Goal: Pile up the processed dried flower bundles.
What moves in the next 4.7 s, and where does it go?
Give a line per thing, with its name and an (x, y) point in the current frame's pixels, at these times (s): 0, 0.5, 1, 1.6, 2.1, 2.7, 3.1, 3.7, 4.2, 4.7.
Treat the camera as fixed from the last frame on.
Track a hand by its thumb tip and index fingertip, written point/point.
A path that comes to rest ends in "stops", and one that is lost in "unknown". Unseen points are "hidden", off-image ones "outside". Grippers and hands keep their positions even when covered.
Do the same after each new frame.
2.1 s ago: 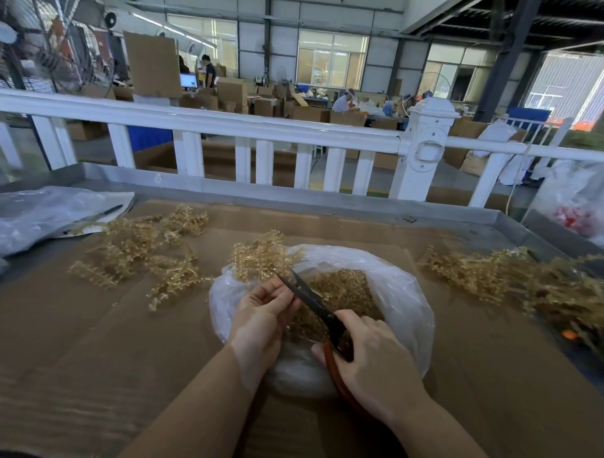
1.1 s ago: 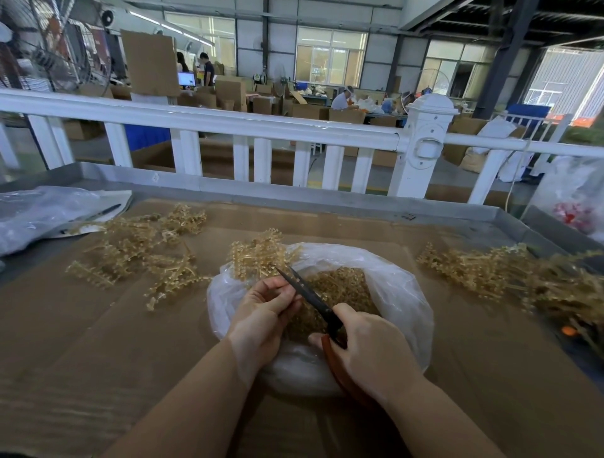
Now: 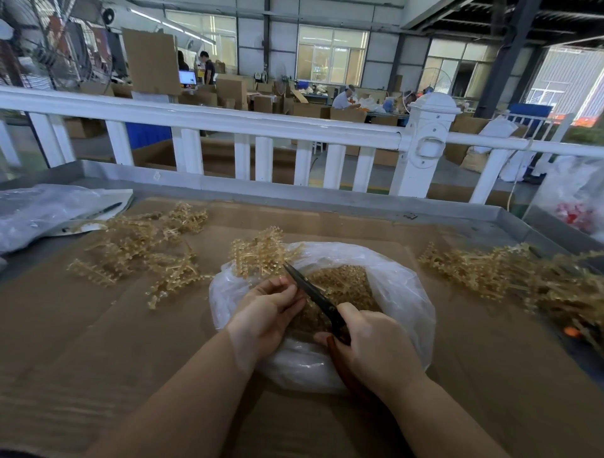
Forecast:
left hand: (298, 291)/(292, 284) (292, 281)/(293, 277) (293, 285)/(300, 278) (295, 286)/(298, 280) (296, 289)/(300, 284) (299, 292)/(298, 289) (290, 291)/(294, 276) (298, 288)/(301, 271) (293, 288)/(294, 277) (291, 284)/(295, 281)

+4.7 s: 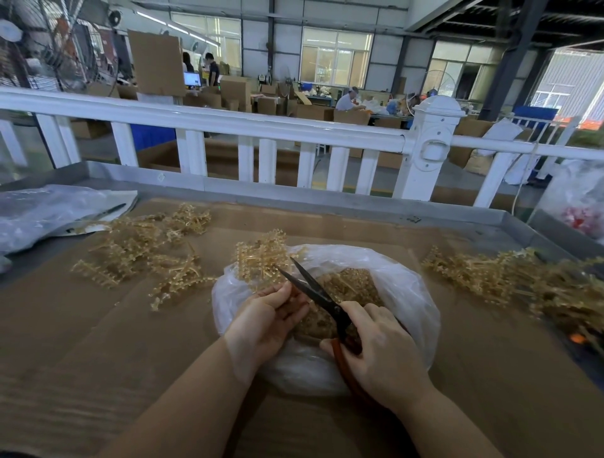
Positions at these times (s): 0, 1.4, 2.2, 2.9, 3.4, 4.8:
right hand: (321, 338)/(333, 302) (314, 337)/(327, 311) (318, 337)/(332, 308) (326, 334)/(340, 306) (323, 329)/(339, 300) (308, 323)/(320, 312)

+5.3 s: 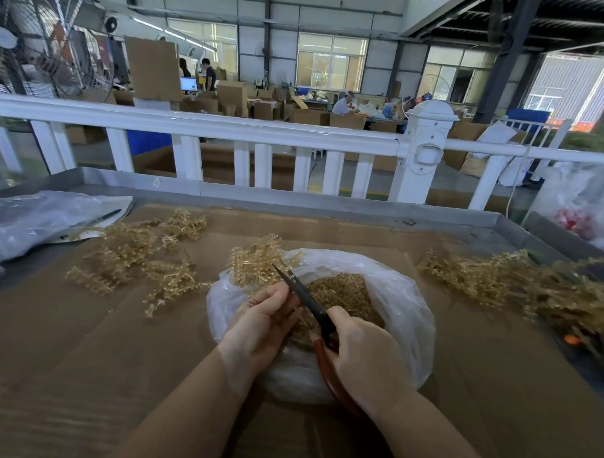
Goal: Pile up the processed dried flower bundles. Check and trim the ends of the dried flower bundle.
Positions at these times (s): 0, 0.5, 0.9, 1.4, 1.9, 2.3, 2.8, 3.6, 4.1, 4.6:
black scissors with red-brown handles: (326, 324) (323, 326) (326, 327) (330, 329) (333, 331) (332, 332) (332, 333) (332, 336) (330, 330) (331, 329)
small golden dried flower bundle: (293, 299) (290, 300) (290, 300) (284, 294) (285, 291) (282, 294) (281, 294) (280, 296) (282, 294) (285, 298)
left hand: (291, 288)/(295, 282) (293, 293)/(299, 287) (292, 293)/(293, 290) (288, 280)/(294, 283) (289, 281)/(283, 266) (287, 284)/(285, 279) (269, 284)/(276, 285) (270, 291)/(279, 292) (271, 281)/(272, 284) (273, 282)/(274, 285)
right hand: (308, 325)/(317, 317) (299, 331)/(317, 315) (302, 333)/(318, 317) (319, 363)/(333, 338) (320, 348)/(327, 328) (321, 359)/(330, 335) (321, 355)/(326, 333) (317, 356)/(323, 332) (312, 348)/(324, 328) (311, 343)/(317, 315)

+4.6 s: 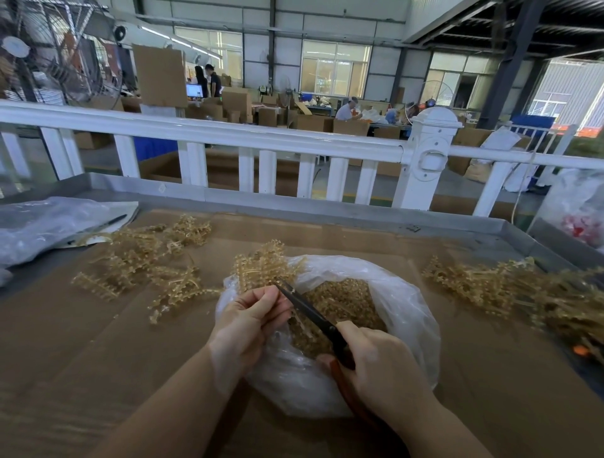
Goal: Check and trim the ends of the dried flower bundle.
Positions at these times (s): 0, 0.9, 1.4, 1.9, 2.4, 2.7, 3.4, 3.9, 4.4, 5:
black scissors with red-brown handles: (335, 337) (336, 337) (335, 338) (333, 338) (341, 326) (332, 336) stops
left hand: (277, 289)/(279, 292) (288, 303)/(280, 293) (290, 306)/(282, 294) (288, 306)/(285, 298) (283, 295)/(285, 293) (281, 298)/(282, 294) (291, 307)/(292, 303) (291, 308)/(289, 306) (291, 313)/(300, 305) (294, 313)/(302, 306)
right hand: (315, 352)/(322, 323) (314, 355)/(327, 336) (314, 358)/(324, 335) (315, 360)/(327, 336) (319, 343)/(331, 327) (309, 353)/(321, 328) (306, 346)/(320, 328) (306, 354)/(320, 334) stops

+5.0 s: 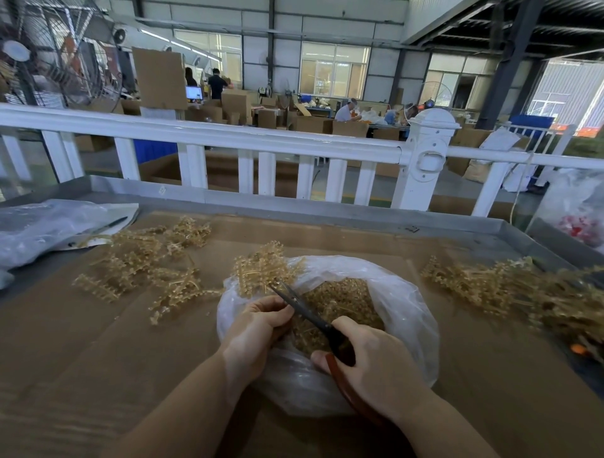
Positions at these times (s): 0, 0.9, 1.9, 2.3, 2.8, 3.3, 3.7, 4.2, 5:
black scissors with red-brown handles: (334, 338) (342, 325) (341, 325) (342, 325) (343, 326) (346, 322) (353, 317) stops
small golden dried flower bundle: (292, 311) (290, 308) (169, 272) (173, 279) (178, 288) stops
branching golden dried flower bundle: (263, 268) (263, 268) (263, 268) (263, 268) (274, 265) (283, 266) (282, 268) (281, 269) (277, 264)
left hand: (294, 313)/(302, 306) (280, 291)/(280, 290) (166, 276)/(156, 267) (206, 269)/(192, 229) (271, 281)/(269, 266) (293, 276)/(290, 265) (301, 280)/(290, 277) (300, 275)/(267, 266) (290, 273)/(282, 264)
right hand: (309, 353)/(323, 336) (317, 342)/(330, 328) (322, 336)/(333, 314) (322, 338)/(334, 313) (322, 336)/(334, 313) (325, 336)/(340, 317) (330, 331)/(348, 306) (331, 330)/(352, 306) (334, 327)/(353, 306)

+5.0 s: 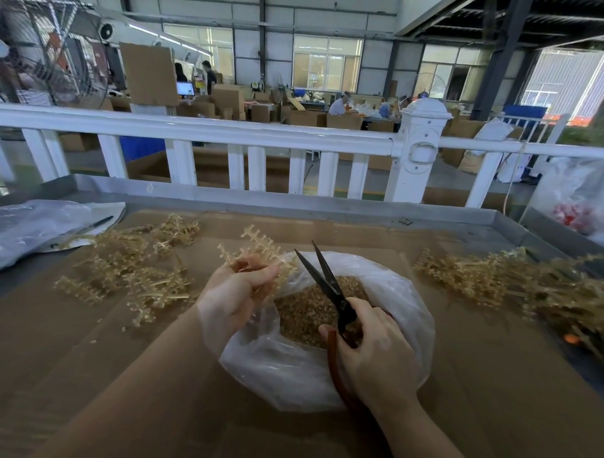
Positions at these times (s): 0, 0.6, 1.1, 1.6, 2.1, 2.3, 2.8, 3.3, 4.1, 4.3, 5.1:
black scissors with red-brown handles: (345, 312) (345, 312) (344, 313) (344, 313) (347, 310) (347, 311) (347, 311) (348, 310) (349, 309) (348, 309) (333, 318)
branching golden dried flower bundle: (261, 262) (265, 265) (274, 249) (278, 281) (258, 265) (256, 265) (269, 272) (269, 278) (269, 267) (267, 266) (258, 268)
left hand: (278, 270)/(270, 261) (277, 249)/(267, 257) (270, 270)/(270, 262) (261, 290)/(281, 289) (256, 250)/(275, 261) (263, 280)/(271, 269) (268, 264)/(256, 266) (290, 263)/(264, 257) (300, 272)/(297, 274) (292, 277)/(283, 269) (284, 280)/(277, 283)
right hand: (323, 324)/(343, 302) (323, 324)/(342, 302) (321, 326)/(342, 301) (321, 326)/(344, 302) (326, 321)/(343, 301) (326, 319)/(343, 301) (325, 320)/(343, 301) (327, 318)/(344, 300) (327, 320)/(346, 299) (325, 323)/(346, 301) (313, 335)/(326, 306)

